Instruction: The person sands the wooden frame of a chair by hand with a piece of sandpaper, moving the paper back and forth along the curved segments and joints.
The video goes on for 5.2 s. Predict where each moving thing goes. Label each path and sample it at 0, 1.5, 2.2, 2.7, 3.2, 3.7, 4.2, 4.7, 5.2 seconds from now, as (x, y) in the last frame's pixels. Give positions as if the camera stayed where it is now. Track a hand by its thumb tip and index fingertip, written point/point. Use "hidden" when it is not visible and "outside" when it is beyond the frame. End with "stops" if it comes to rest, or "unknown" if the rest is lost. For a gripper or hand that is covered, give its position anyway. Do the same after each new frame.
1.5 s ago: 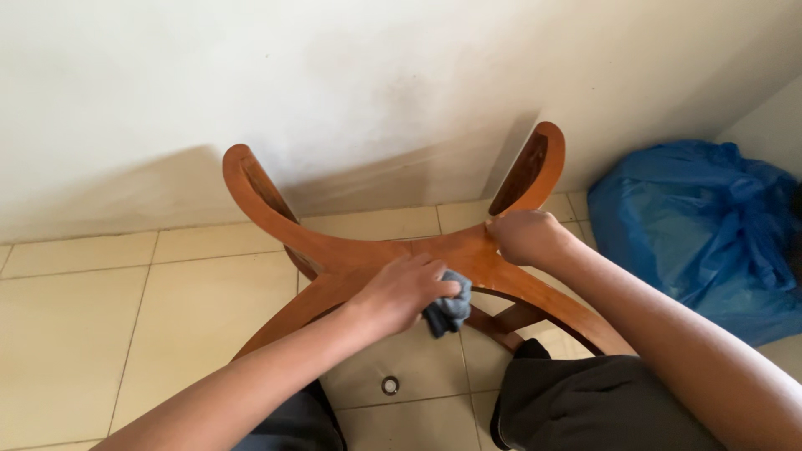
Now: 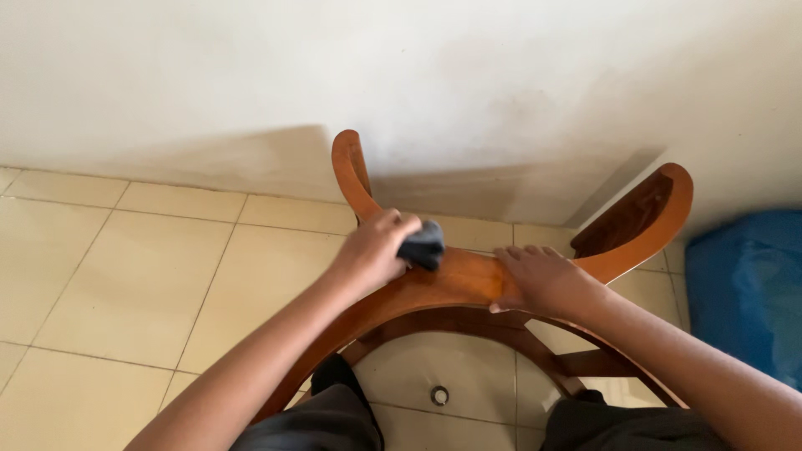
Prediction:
folded gray sanding pad with yellow patch: (422, 246) (385, 219) (399, 212) (383, 216) (428, 288) (433, 257) (382, 302) (430, 287) (426, 238)
left hand: (397, 259)/(416, 235) (358, 223)/(379, 212) (380, 227)/(391, 200) (359, 230)/(371, 198) (402, 279)/(427, 285) (400, 249)/(432, 238) (365, 299)/(375, 293) (398, 294)/(423, 269) (398, 245)/(419, 219)
right hand: (498, 315)/(510, 263) (419, 292)/(434, 219) (458, 252)/(476, 247) (487, 255)/(504, 264) (493, 259)/(508, 269) (492, 259)/(508, 267) (492, 260)/(506, 266) (475, 269)/(480, 243) (491, 255)/(496, 243)

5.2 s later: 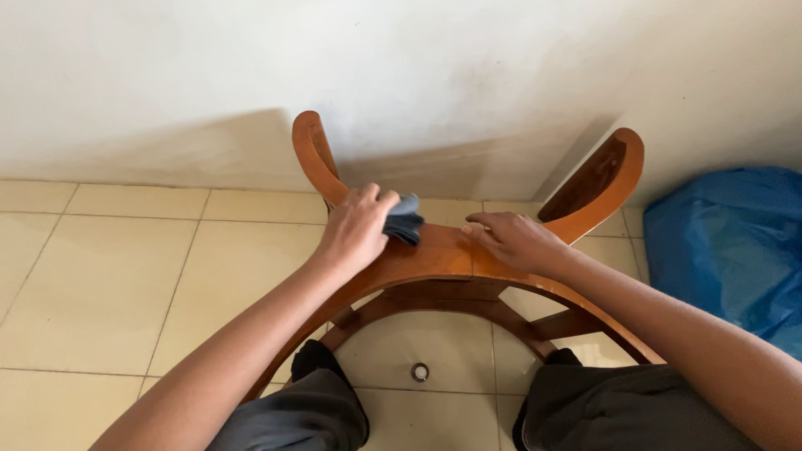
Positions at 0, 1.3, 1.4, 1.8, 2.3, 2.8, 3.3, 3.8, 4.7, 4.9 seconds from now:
folded gray sanding pad with yellow patch: (402, 219) (409, 275) (402, 259) (415, 223) (441, 278) (384, 229) (439, 260) (388, 243) (401, 250) (366, 208)
left hand: (375, 228)/(394, 201) (382, 259)/(411, 263) (367, 250)/(400, 249) (381, 219)/(404, 203) (413, 269)/(445, 270) (353, 229)/(381, 209) (404, 256)/(438, 246) (356, 245)/(386, 227) (370, 244)/(399, 238) (343, 225)/(358, 203)
right hand: (466, 231)/(471, 220) (496, 295)/(486, 219) (496, 295)/(485, 219) (497, 298)/(485, 220) (497, 298)/(485, 218) (498, 299)/(485, 220) (495, 298)/(486, 219) (494, 295)/(489, 220) (472, 284)/(460, 231) (454, 284)/(441, 240)

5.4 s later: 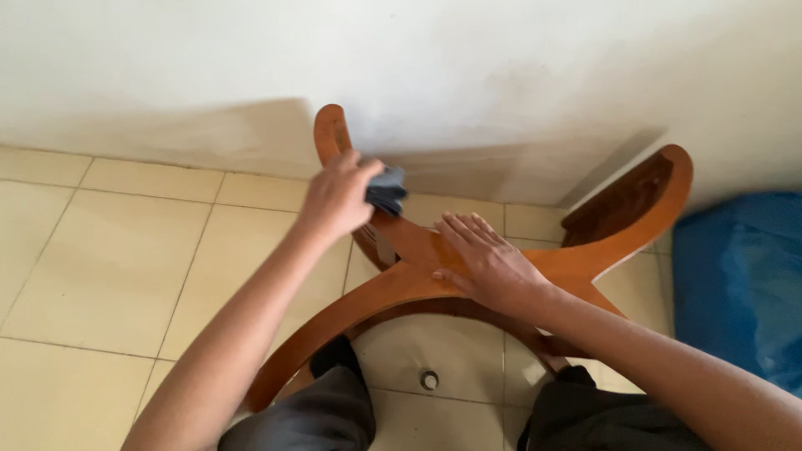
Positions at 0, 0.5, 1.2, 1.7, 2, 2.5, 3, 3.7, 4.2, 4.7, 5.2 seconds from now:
folded gray sanding pad with yellow patch: (386, 192) (346, 146) (408, 225) (354, 161) (427, 225) (400, 218) (403, 291) (435, 280) (424, 246) (427, 286) (449, 273)
left hand: (361, 200)/(384, 172) (337, 166)/(331, 134) (378, 233)/(406, 213) (326, 177)/(333, 142) (397, 231)/(418, 203) (369, 227)/(397, 206) (376, 272)/(407, 286) (397, 268)/(433, 262) (395, 254)/(410, 229) (400, 261)/(425, 262) (411, 256)/(440, 253)
right hand: (438, 277)/(442, 224) (404, 270)/(414, 211) (439, 248)/(449, 219) (449, 258)/(460, 241) (464, 250)/(474, 226) (495, 245)/(505, 223) (494, 253)/(501, 235) (492, 256)/(501, 240) (490, 257)/(500, 243) (490, 256)/(501, 251) (492, 257)/(502, 250)

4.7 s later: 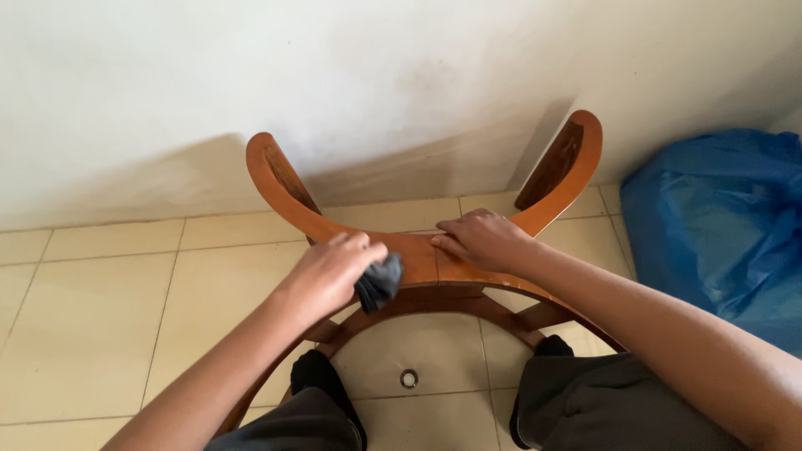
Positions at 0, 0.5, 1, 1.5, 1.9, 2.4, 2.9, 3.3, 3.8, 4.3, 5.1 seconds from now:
folded gray sanding pad with yellow patch: (378, 282) (398, 267) (396, 241) (401, 195) (427, 193) (447, 197) (454, 204) (430, 204) (404, 238) (368, 263) (410, 251)
left hand: (349, 264)/(372, 260) (360, 258)/(386, 250) (359, 238)/(374, 226) (405, 222)/(389, 196) (421, 197)/(410, 199) (424, 173)/(416, 188) (423, 181)/(437, 182) (359, 230)/(367, 224) (319, 233)/(332, 216) (318, 237)/(336, 217) (340, 236)/(340, 226)
right hand: (434, 244)/(447, 238) (436, 244)/(449, 236) (434, 245)/(446, 229) (436, 184)/(440, 194) (415, 198)/(416, 174) (453, 191)/(446, 189) (448, 202)/(445, 185) (443, 222)/(439, 180) (428, 252)/(391, 238) (393, 275)/(355, 272) (438, 284)/(395, 265)

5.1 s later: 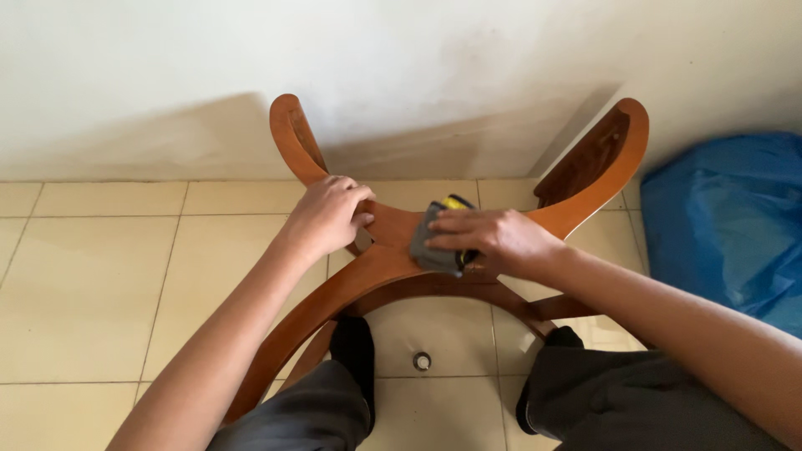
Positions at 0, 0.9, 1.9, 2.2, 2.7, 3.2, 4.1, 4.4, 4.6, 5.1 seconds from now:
folded gray sanding pad with yellow patch: (445, 236) (456, 217) (445, 254) (421, 221) (411, 241) (394, 245) (441, 236) (405, 235) (430, 263) (436, 246)
left hand: (367, 214)/(367, 203) (375, 213)/(383, 203) (357, 217)/(375, 192) (342, 213)/(373, 195) (341, 213)/(371, 195) (343, 213)/(363, 193) (349, 214)/(363, 195) (340, 211)/(362, 192) (344, 215)/(361, 194) (394, 223)/(398, 202)
right hand: (471, 272)/(429, 248) (475, 240)/(446, 211) (469, 270)/(425, 256) (441, 227)/(412, 204) (433, 258)/(397, 257) (415, 267)/(375, 253) (463, 259)/(422, 255) (433, 249)/(386, 222) (451, 279)/(409, 281) (454, 254)/(412, 242)

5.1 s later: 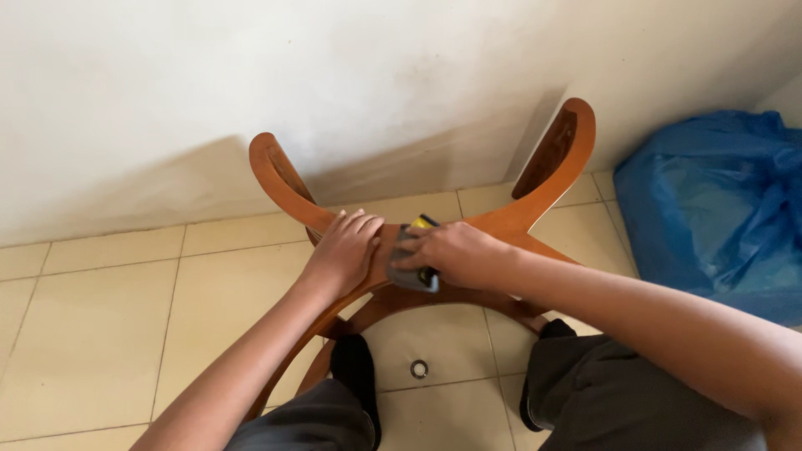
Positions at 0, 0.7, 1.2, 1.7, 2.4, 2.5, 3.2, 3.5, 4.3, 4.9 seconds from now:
folded gray sanding pad with yellow patch: (415, 256) (426, 257) (367, 249) (378, 234) (372, 258) (375, 281) (416, 272) (476, 216) (482, 219) (504, 224)
left hand: (376, 239)/(378, 220) (375, 242)/(378, 217) (328, 242)/(339, 209) (345, 244)/(346, 208) (334, 243)/(343, 213) (325, 241)/(343, 216) (384, 237)/(384, 223) (406, 273)/(387, 218) (402, 288)/(383, 222) (401, 290)/(380, 224)
right hand: (433, 261)/(392, 255) (447, 260)/(402, 257) (399, 259)/(352, 242) (404, 245)/(359, 235) (407, 260)/(353, 251) (401, 295)/(355, 290) (436, 290)/(398, 286) (495, 232)/(458, 212) (506, 232)/(466, 212) (523, 236)/(484, 226)

